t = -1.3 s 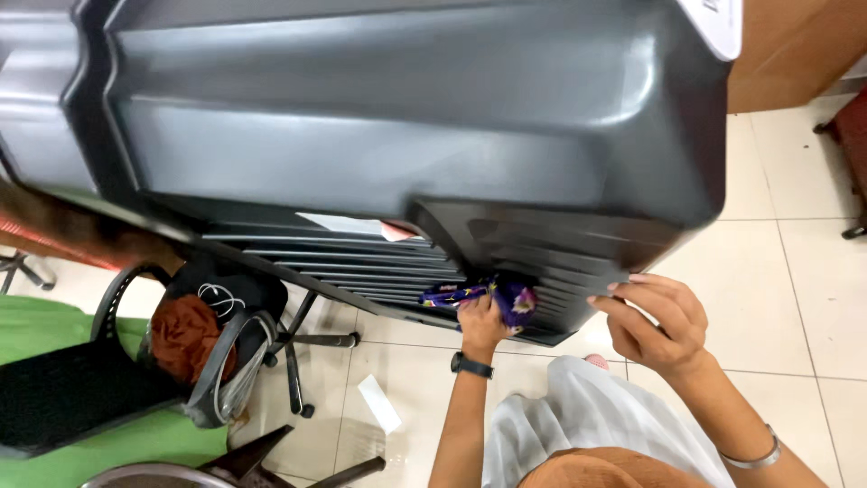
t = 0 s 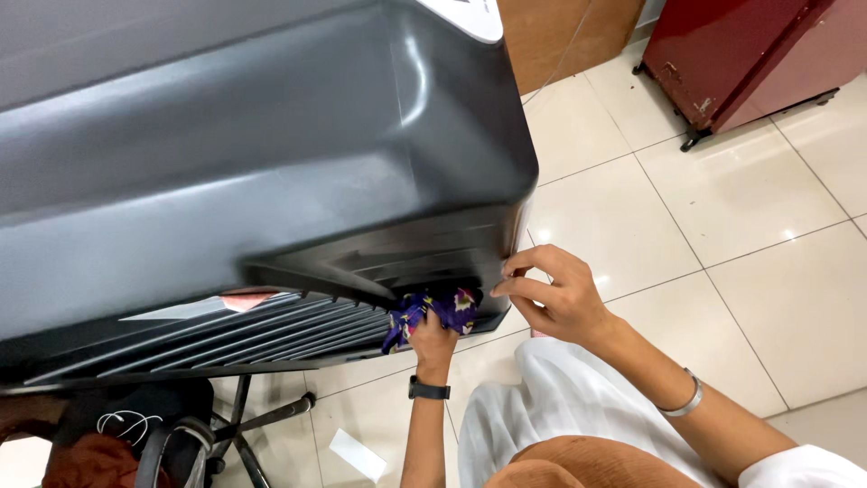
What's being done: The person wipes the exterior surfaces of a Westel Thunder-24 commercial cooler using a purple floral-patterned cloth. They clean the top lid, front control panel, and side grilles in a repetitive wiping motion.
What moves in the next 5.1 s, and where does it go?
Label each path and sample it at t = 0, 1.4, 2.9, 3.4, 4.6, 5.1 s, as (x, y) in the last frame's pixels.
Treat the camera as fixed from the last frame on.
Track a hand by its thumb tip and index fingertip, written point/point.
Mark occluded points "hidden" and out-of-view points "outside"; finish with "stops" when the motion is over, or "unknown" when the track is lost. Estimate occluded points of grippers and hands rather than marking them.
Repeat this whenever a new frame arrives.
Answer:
purple floral cloth: (433, 313) (395, 150) (511, 161) (510, 97) outside outside
left hand: (459, 307)/(440, 293) (456, 190)/(406, 137) (558, 186)/(532, 92) (527, 97)/(491, 12) outside outside
right hand: (511, 284)/(501, 289) (536, 276)/(522, 278) (668, 70)/(668, 70) (608, 94)/(608, 86) outside outside

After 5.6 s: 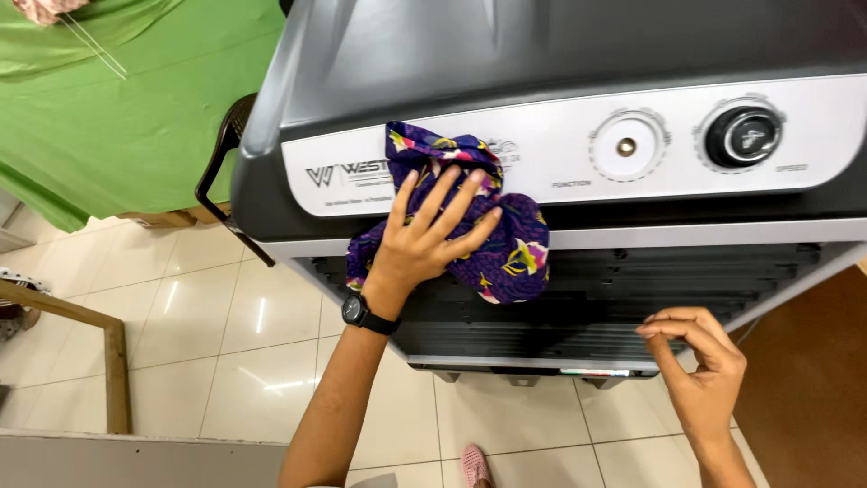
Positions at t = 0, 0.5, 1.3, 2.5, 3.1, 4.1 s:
purple floral cloth: (458, 217) (268, 200) (291, 84) (543, 76) (506, 70) outside
left hand: (478, 224)/(497, 205) (290, 200)/(267, 164) (299, 71)/(280, 37) (601, 86)/(590, 17) (515, 23)/(503, 8) (338, 50)/(309, 37)
right hand: (649, 330)/(644, 324) (491, 306)/(481, 305) (812, 1)/outside (806, 3)/outside (751, 38)/outside (664, 1)/outside

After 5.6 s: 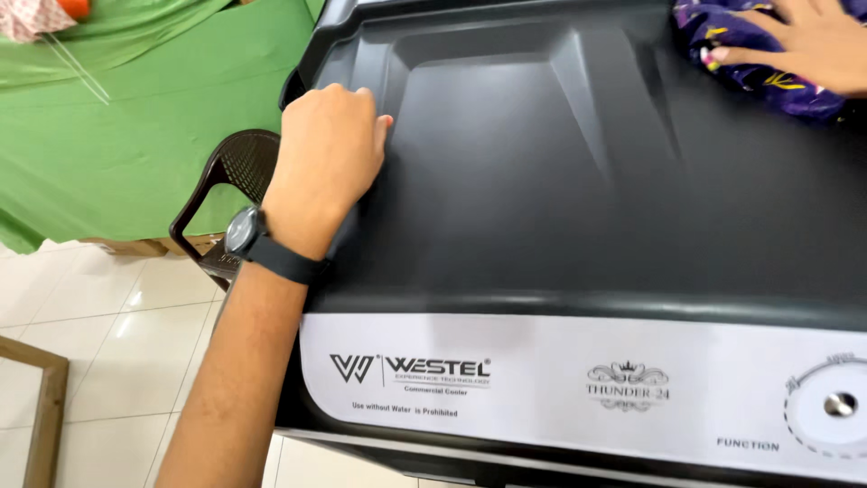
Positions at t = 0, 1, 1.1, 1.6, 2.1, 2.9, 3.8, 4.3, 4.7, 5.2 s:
purple floral cloth: (765, 54) (363, 59) (355, 54) (382, 85) (277, 266) (279, 260) (385, 140) (398, 82) (551, 49) outside
left hand: (383, 116)/(357, 125) (300, 73)/(297, 77) (297, 67)/(295, 72) (274, 55)/(278, 53) (284, 45)/(291, 46) (291, 45)/(293, 33) (280, 24)/(291, 27) (283, 34)/(295, 41) (330, 62)/(340, 73) (368, 103)/(374, 107)
right hand: (768, 69)/(709, 55) (331, 96)/(329, 81) (331, 104)/(329, 90) (341, 89)/(339, 74) (314, 114)/(309, 100) (321, 103)/(321, 88) (349, 170)/(337, 157) (368, 105)/(354, 94) (574, 81)/(558, 56) (851, 30)/outside

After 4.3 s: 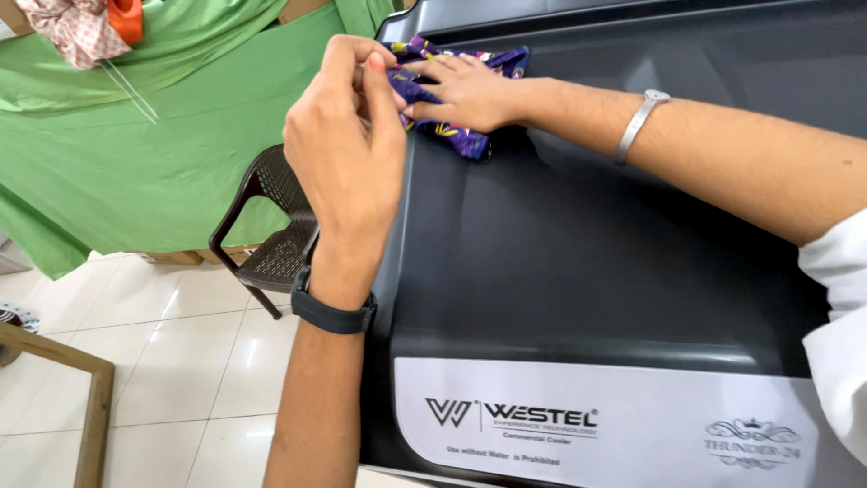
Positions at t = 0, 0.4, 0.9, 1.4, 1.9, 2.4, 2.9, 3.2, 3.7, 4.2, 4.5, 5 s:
purple floral cloth: (454, 95) (624, 59) outside (677, 24) (440, 42) (627, 143) (829, 74) (560, 66) (577, 195) (639, 69) (491, 105) (850, 101)
left hand: (372, 48)/(382, 56) (415, 78)/(423, 90) (452, 123)/(455, 127) (459, 113)/(459, 121) (462, 112)/(455, 111) (481, 137)/(491, 118) (475, 137)/(483, 129) (472, 130)/(475, 119) (502, 133)/(513, 115) (498, 120)/(513, 99) (482, 107)/(495, 86) (496, 135)/(499, 100)
right hand: (423, 120)/(405, 108) (650, 94)/(629, 66) outside (624, 74)/(622, 31) (425, 119)/(388, 79) (608, 221)/(545, 173) (733, 115)/(720, 52) (522, 102)/(535, 59) (555, 270)/(526, 195) (598, 109)/(584, 72) (440, 160)/(437, 107) (803, 158)/(834, 95)

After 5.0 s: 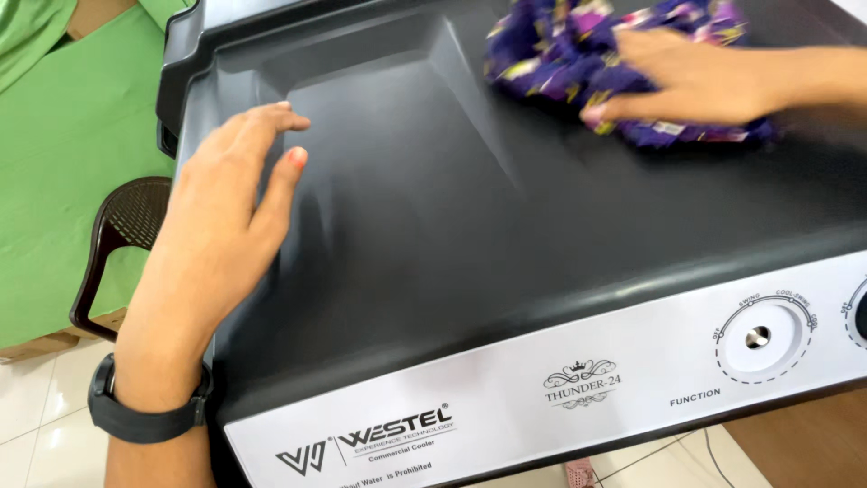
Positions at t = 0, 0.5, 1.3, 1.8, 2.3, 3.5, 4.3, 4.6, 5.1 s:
purple floral cloth: (616, 68) (588, 90) (654, 118) (391, 228) (350, 291) (328, 280) (312, 271) (326, 246) (333, 329)
left hand: (298, 157)/(295, 120) (343, 192)/(346, 131) (296, 223)/(346, 167) (241, 203)/(288, 175) (308, 161)/(334, 170) (365, 211)/(371, 209) (377, 217)/(369, 212) (359, 207)/(361, 200) (298, 174)/(309, 145)
right hand: (594, 122)/(609, 63) (521, 153)/(518, 97) (585, 115)/(628, 76) (331, 270)/(385, 206) (319, 312)/(370, 283) (316, 279)/(317, 271) (294, 251)/(305, 252) (319, 251)/(320, 240) (334, 302)/(331, 303)

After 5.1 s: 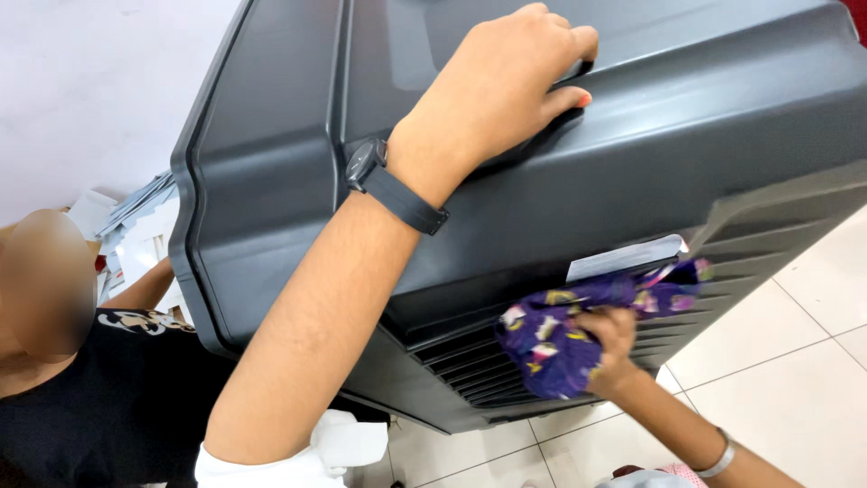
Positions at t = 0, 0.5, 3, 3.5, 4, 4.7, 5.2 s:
purple floral cloth: (583, 325) (551, 335) (627, 351) (498, 379) (582, 366) (574, 363) (564, 377)
left hand: (587, 100)/(577, 60) (594, 90)/(566, 62) (632, 95)/(573, 78) (646, 111)/(591, 71) unknown
right hand: (535, 349)/(548, 333) (544, 357)/(549, 338) (610, 380)/(608, 352) (513, 406)/(510, 388) (588, 393)/(578, 374) (588, 391)/(581, 379) (580, 397)/(562, 381)

